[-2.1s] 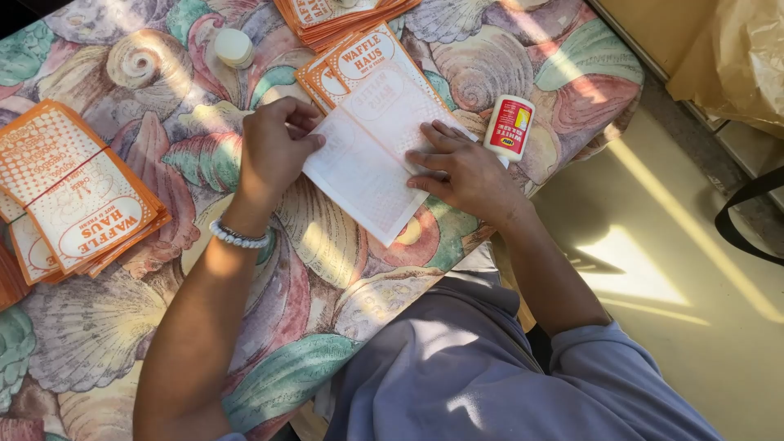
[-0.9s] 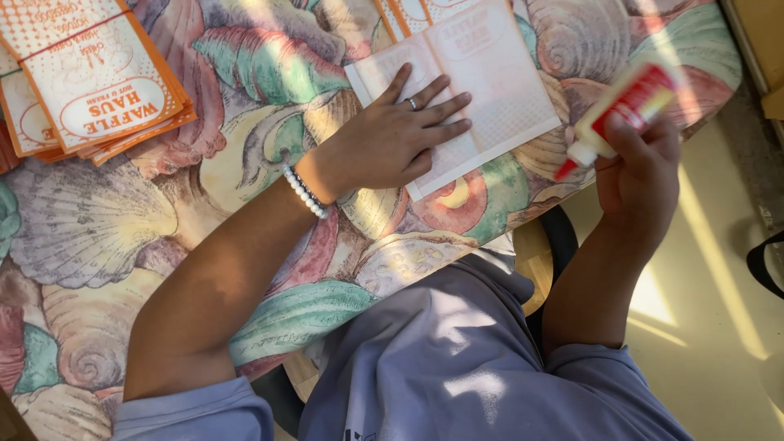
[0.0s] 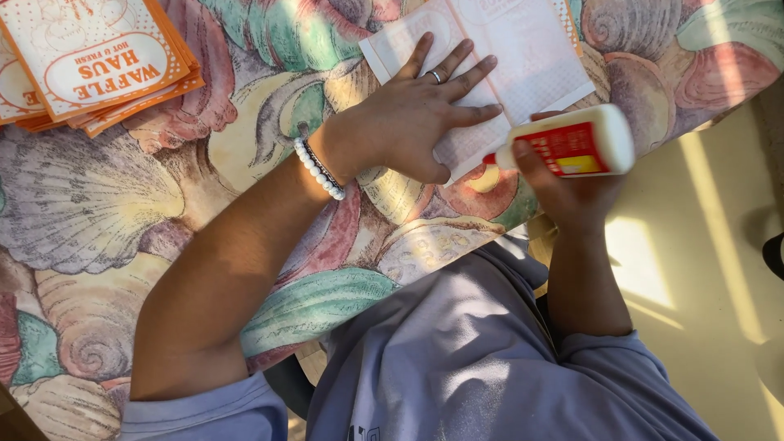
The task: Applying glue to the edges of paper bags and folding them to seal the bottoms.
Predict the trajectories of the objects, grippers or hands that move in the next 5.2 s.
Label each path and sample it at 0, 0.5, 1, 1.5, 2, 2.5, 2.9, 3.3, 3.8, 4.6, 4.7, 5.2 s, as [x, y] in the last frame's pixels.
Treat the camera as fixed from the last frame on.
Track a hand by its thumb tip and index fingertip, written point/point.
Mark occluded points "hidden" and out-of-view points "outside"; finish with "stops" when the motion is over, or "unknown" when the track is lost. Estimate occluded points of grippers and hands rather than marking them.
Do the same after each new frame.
white glue bottle with red label: [564, 146] [547, 156] [537, 162] [526, 171] [543, 165] [591, 133] [600, 124] [612, 111] [706, 154] [675, 149] [666, 148] [553, 187]
orange and white Waffle Haus paper bag: [480, 74] [479, 78] [478, 76] [478, 76] [479, 74] [479, 76] [478, 77] [478, 76] [480, 90] [508, 82] stops
left hand: [440, 176]/[501, 110] [439, 175]/[500, 110] [437, 179]/[496, 110] [450, 177]/[500, 109] [444, 176]/[499, 109] [436, 174]/[500, 107] [437, 176]/[501, 106] [433, 176]/[498, 107] [439, 140]/[474, 101] [482, 141]/[504, 101] [481, 144]/[505, 96] [479, 176]/[503, 128]
right hand: [520, 141]/[545, 123] [504, 147]/[523, 134] [496, 154]/[515, 140] [482, 163]/[503, 146] [501, 151]/[526, 140] [552, 115]/[598, 111] [566, 107]/[615, 104] [575, 99]/[633, 97] [684, 130]/[707, 128] [649, 135]/[680, 127] [635, 136]/[678, 122] [515, 178]/[541, 162]

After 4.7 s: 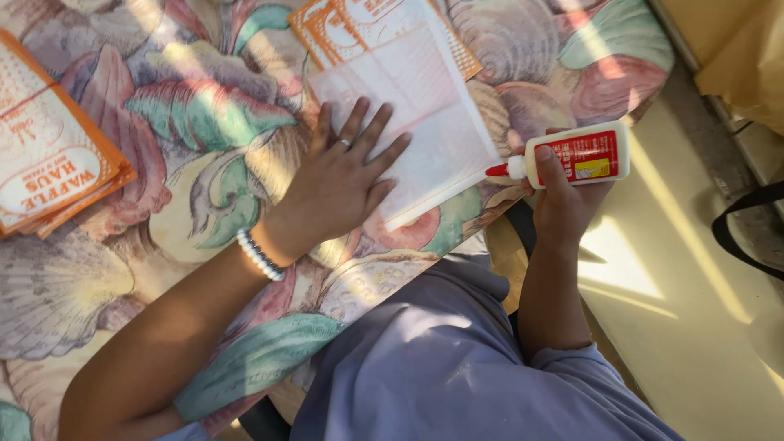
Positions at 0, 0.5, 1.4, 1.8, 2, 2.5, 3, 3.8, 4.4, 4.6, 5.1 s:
white glue bottle with red label: [571, 158] [458, 213] [476, 205] [498, 192] [464, 214] [487, 204] [503, 191] [534, 166] [584, 144] [588, 135] [544, 68]
left hand: [395, 184]/[409, 139] [396, 213]/[410, 167] [395, 217]/[414, 165] [395, 217]/[414, 166] [393, 215]/[412, 165] [393, 216]/[419, 171] [393, 217]/[419, 172] [392, 216]/[418, 172] [392, 216]/[419, 172] [393, 216]/[418, 173] [384, 203]/[417, 186]
right hand: [538, 153]/[577, 134] [432, 208]/[454, 190] [458, 192]/[484, 182] [481, 177]/[505, 167] [442, 204]/[465, 191] [466, 189]/[494, 179] [482, 181]/[512, 168] [514, 150]/[538, 151] [565, 134]/[596, 142] [569, 125]/[595, 138] [542, 56]/[577, 50]

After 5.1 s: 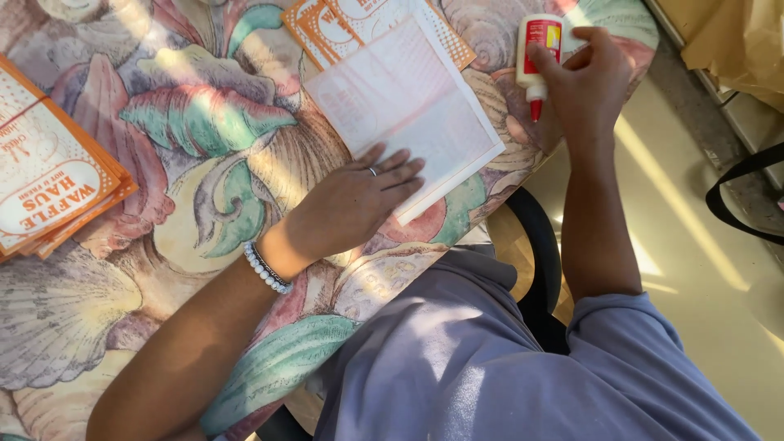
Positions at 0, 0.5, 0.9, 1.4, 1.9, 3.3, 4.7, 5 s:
orange and white Waffle Haus paper bag: [405, 120] [429, 152] [437, 177] [399, 241] [410, 148] [405, 190] [403, 149] [397, 143]
left hand: [392, 201]/[424, 181] [402, 206]/[428, 193] [380, 212]/[386, 208] [390, 180]/[414, 178] [363, 129]/[354, 130] [354, 152]/[351, 148] [333, 118]/[329, 119] [321, 112]/[319, 110]
right hand: [534, 47]/[568, 39] [439, 121]/[466, 42] [457, 133]/[453, 86] [403, 190]/[404, 169] [529, 95]/[470, 4] [448, 147]/[482, 93] [450, 136]/[501, 59] [476, 113]/[558, 39]

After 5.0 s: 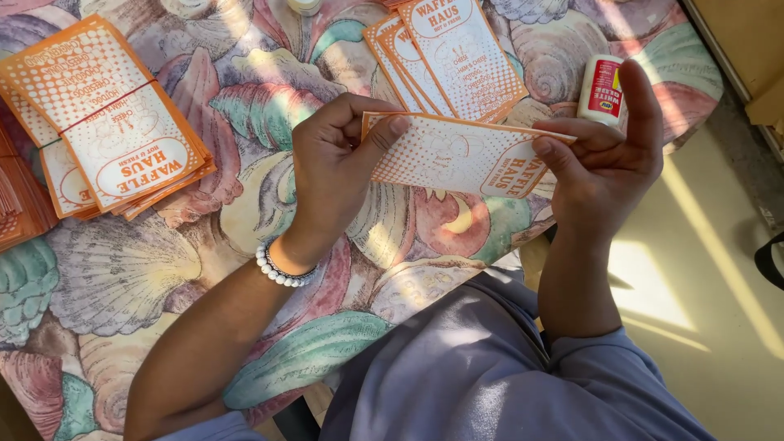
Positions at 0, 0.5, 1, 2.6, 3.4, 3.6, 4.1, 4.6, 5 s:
orange and white Waffle Haus paper bag: [461, 156] [466, 160] [484, 174] [508, 213] [642, 33] [657, 30] [654, 35] [664, 29] [667, 46]
left hand: [400, 119]/[397, 116] [404, 124]/[400, 124] [415, 146]/[411, 142] [471, 260]/[480, 219] unknown
right hand: [537, 137]/[632, 76] [548, 134]/[656, 73] [545, 134]/[607, 69] [518, 253]/[571, 203] [679, 34]/[699, 22] [635, 72]/[657, 42] [638, 53]/[663, 37] [650, 44]/[683, 32] [488, 83]/[521, 55]

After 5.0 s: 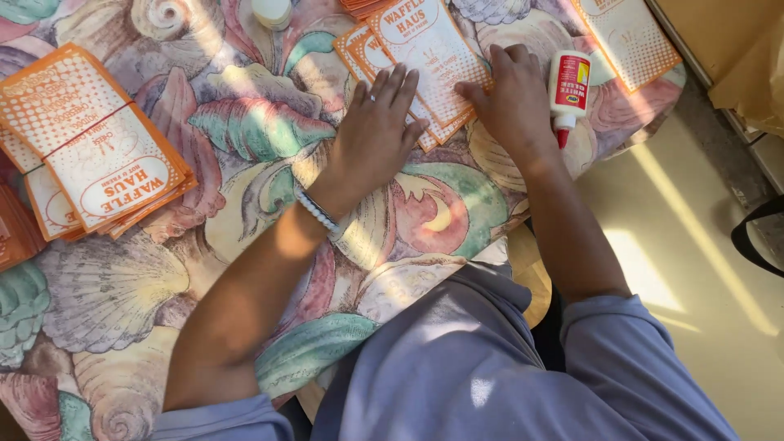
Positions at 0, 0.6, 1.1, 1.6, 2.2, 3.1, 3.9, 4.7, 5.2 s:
white glue bottle with red label: [568, 89] [568, 89] [568, 89] [568, 89] [568, 89] [632, 128] [482, 205] [495, 206] [502, 198]
orange and white Waffle Haus paper bag: [434, 58] [438, 59] [446, 55] [439, 85] [459, 123] [444, 129] [433, 124] [434, 133] [434, 131]
left hand: [427, 121]/[419, 75] [429, 135]/[442, 97] [430, 142]/[441, 102] [405, 114]/[416, 107] [434, 197]/[430, 147] [440, 185]/[458, 160] [430, 216]/[459, 174] stops
right hand: [460, 85]/[490, 56] [462, 82]/[493, 66] [481, 68]/[491, 53] [450, 162]/[470, 82] [556, 95]/[602, 65] [596, 119]/[647, 97] [449, 209]/[473, 200] [466, 202]/[509, 170] [477, 196]/[514, 166]

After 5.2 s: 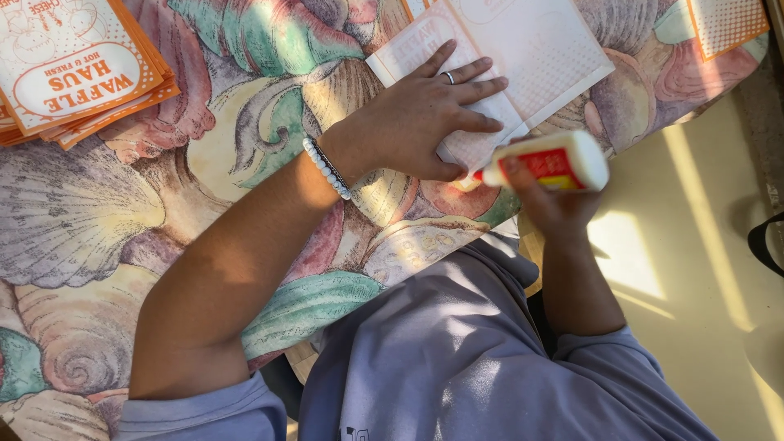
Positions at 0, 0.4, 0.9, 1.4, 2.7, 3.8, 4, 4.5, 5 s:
white glue bottle with red label: [545, 164] [542, 169] [565, 155] [587, 141] [695, 133] [522, 235] [553, 210] [544, 211] [551, 204]
orange and white Waffle Haus paper bag: [492, 67] [492, 68] [492, 69] [492, 71] [438, 111] [436, 131] stops
left hand: [461, 177]/[502, 128] [460, 178]/[502, 128] [461, 177]/[501, 127] [457, 177]/[501, 125] [483, 158]/[508, 100] [458, 215]/[476, 164] stops
right hand: [515, 158]/[565, 128] [513, 162]/[538, 144] [542, 141]/[592, 114] [569, 127]/[605, 121] [697, 126]/[684, 120] [489, 225]/[502, 208] [515, 200]/[533, 190] [509, 203]/[527, 193] [527, 189]/[546, 183]

